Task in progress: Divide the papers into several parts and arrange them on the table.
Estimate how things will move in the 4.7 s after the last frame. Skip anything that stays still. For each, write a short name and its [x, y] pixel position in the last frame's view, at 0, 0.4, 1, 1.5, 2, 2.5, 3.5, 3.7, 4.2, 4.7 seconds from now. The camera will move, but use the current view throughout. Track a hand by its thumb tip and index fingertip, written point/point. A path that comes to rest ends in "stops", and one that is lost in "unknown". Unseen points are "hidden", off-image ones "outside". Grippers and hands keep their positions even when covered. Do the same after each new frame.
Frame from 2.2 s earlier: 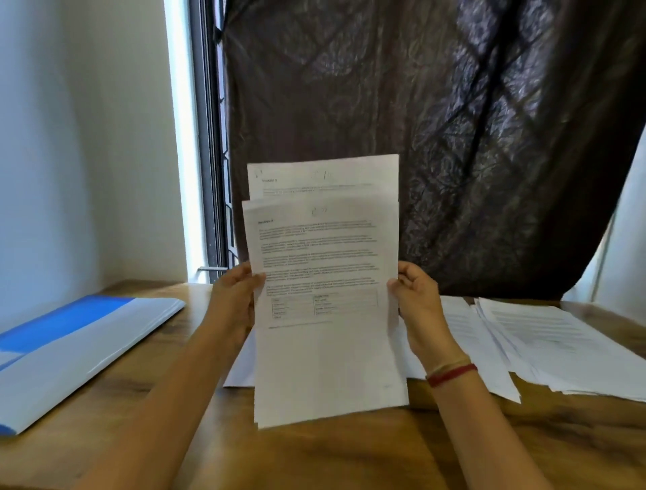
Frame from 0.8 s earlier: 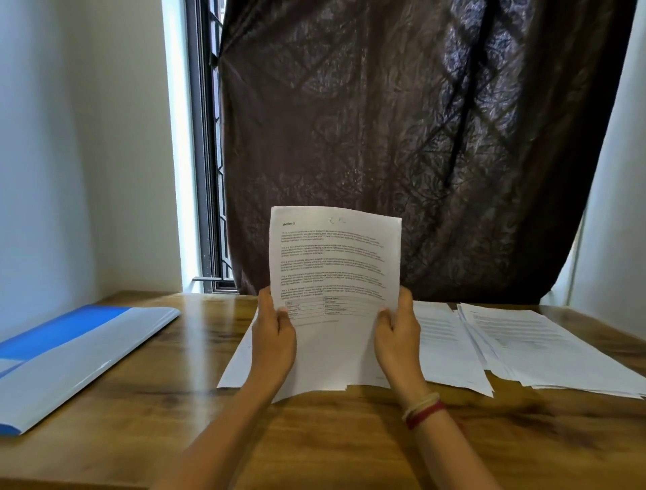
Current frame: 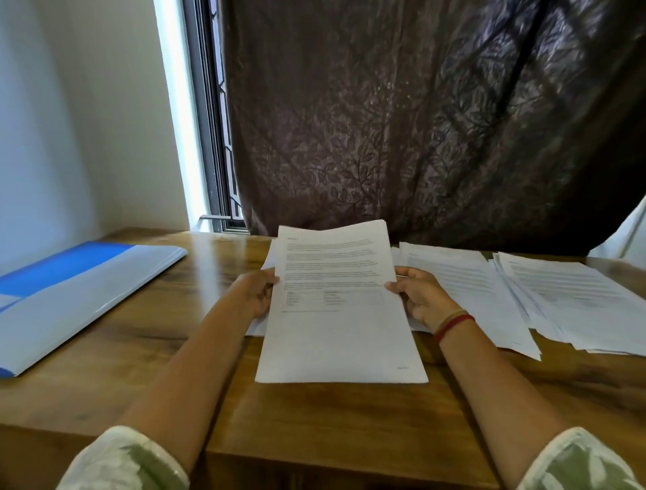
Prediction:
stack of printed report pages: [337, 301] [340, 303] [347, 313] [345, 311] [346, 304] [344, 308] [342, 316] [340, 317] [349, 316] [345, 320]
left hand: [280, 284]/[284, 278] [281, 274]/[287, 270] [291, 275]/[293, 270] [288, 277]/[292, 270] [284, 279]/[284, 268] [284, 279]/[284, 268] [286, 281]/[287, 270] [288, 278]/[290, 271] [294, 278]/[295, 269] [293, 280]/[294, 270]
right hand: [383, 286]/[380, 275] [386, 275]/[385, 270] [386, 272]/[389, 269] [392, 265]/[403, 266] [400, 255]/[401, 256] [396, 259]/[389, 262] [391, 256]/[390, 256] [388, 261]/[388, 263] [410, 251]/[411, 249] [395, 247]/[391, 257]

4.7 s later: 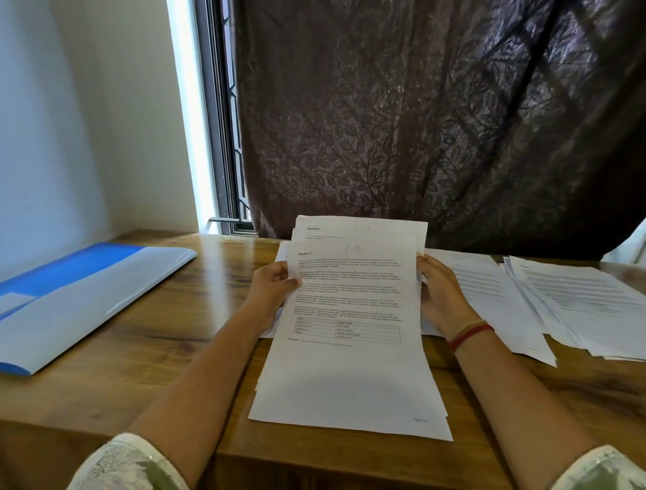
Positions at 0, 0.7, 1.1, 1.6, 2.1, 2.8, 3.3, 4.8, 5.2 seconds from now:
stack of printed report pages: [354, 323] [350, 324] [344, 331] [346, 326] [336, 336] [354, 324] [354, 330] [347, 344] [351, 351]
single printed sheet: hidden [369, 236] [405, 235] [394, 137] [409, 269] hidden hidden hidden hidden
right hand: [405, 251]/[401, 260] [404, 255]/[403, 270] [435, 184]/[437, 192] [475, 23]/[465, 47] [438, 203]/[441, 214] [413, 252]/[410, 270] [416, 252]/[418, 252] [410, 263]/[421, 246] [424, 244]/[426, 243]

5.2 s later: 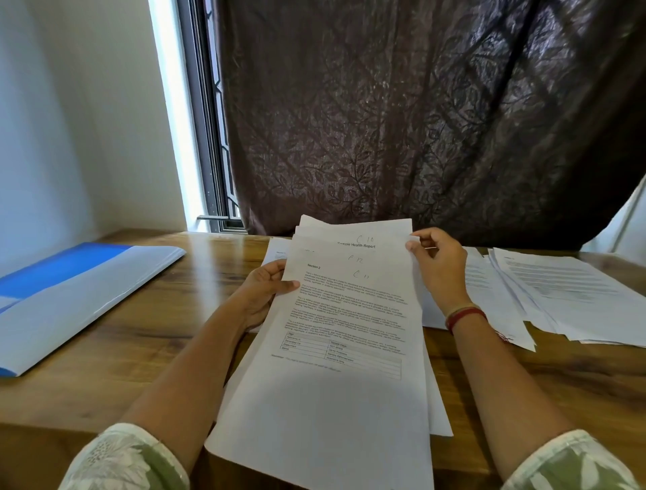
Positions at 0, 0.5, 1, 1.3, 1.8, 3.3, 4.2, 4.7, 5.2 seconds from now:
stack of printed report pages: [341, 343] [340, 342] [338, 339] [339, 341] [335, 327] [332, 343] [333, 340] [331, 338] [336, 343]
left hand: [299, 289]/[304, 268] [298, 289]/[303, 264] [293, 288]/[299, 263] [295, 288]/[300, 265] [292, 290]/[295, 270] [285, 276]/[290, 270] [288, 274]/[293, 265] [286, 278]/[285, 255] [290, 277]/[295, 268]
right hand: [410, 238]/[412, 237] [414, 232]/[413, 226] [412, 230]/[408, 228] [400, 259]/[397, 266] [399, 120]/[395, 125] [409, 247]/[406, 262] [409, 255]/[406, 254] [382, 256]/[372, 252] [401, 247]/[397, 257]

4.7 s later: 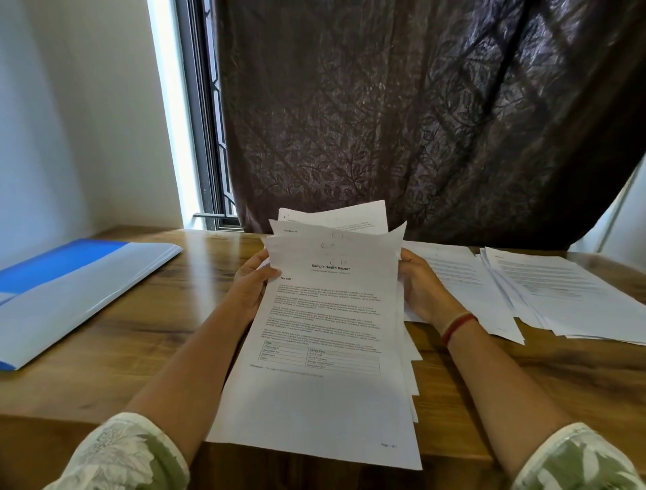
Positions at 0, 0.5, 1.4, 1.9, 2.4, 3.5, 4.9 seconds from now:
stack of printed report pages: [328, 333] [332, 338] [333, 332] [333, 327] [334, 310] [337, 326] [336, 333]
left hand: [284, 275]/[283, 252] [287, 274]/[292, 264] [289, 280]/[290, 263] [287, 277]/[282, 257] [297, 279]/[298, 265] [301, 284]/[282, 254] [298, 277]/[300, 277]
right hand: [378, 253]/[368, 250] [396, 245]/[392, 255] [405, 242]/[410, 233] [389, 241]/[392, 244] [372, 277]/[375, 262] [383, 256]/[388, 266] [384, 263]/[402, 241]

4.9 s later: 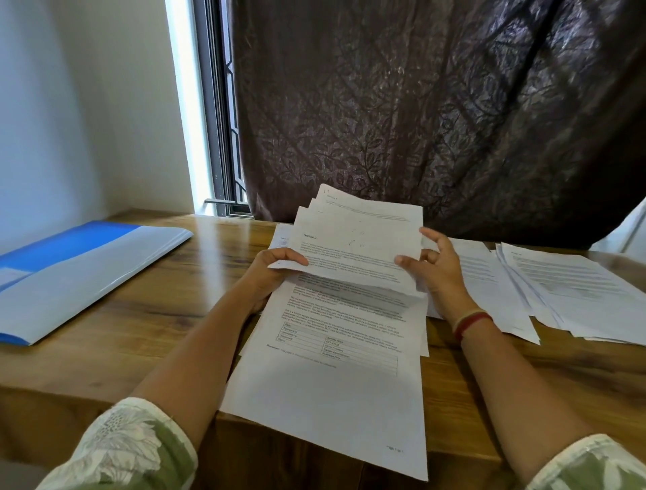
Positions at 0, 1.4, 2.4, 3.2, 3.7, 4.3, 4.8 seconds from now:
stack of printed report pages: [343, 323] [342, 313] [334, 314] [343, 317] [336, 310] [340, 308] [336, 320]
left hand: [306, 266]/[309, 266] [303, 260]/[301, 253] [298, 272]/[292, 243] [301, 267]/[305, 256] [297, 259]/[301, 256] [296, 248]/[306, 246] [294, 260]/[295, 247]
right hand: [395, 255]/[415, 232] [397, 249]/[415, 225] [394, 238]/[377, 231] [404, 239]/[403, 239] [408, 227]/[386, 230] [394, 248]/[391, 237] [387, 243]/[388, 251]

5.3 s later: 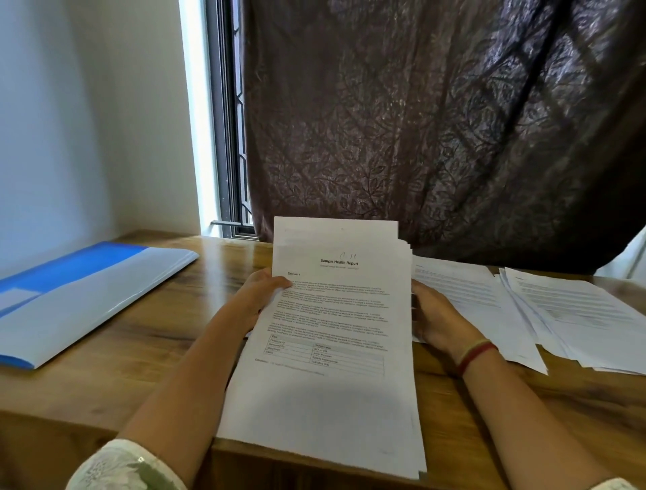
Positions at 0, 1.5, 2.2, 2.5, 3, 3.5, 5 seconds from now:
stack of printed report pages: [333, 341] [356, 248] [361, 250] [362, 249] [364, 251] [350, 323] [349, 374]
left hand: [291, 287]/[294, 279] [285, 235]/[285, 213] [283, 269]/[294, 258] [282, 275]/[291, 264] [284, 271]/[290, 267] [283, 315]/[286, 307] [318, 295]/[324, 289]
right hand: [389, 270]/[380, 285] [419, 245]/[421, 226] [415, 271]/[420, 253] [417, 278]/[419, 260] [422, 278]/[423, 261] [406, 282]/[398, 271] [398, 280]/[393, 282]

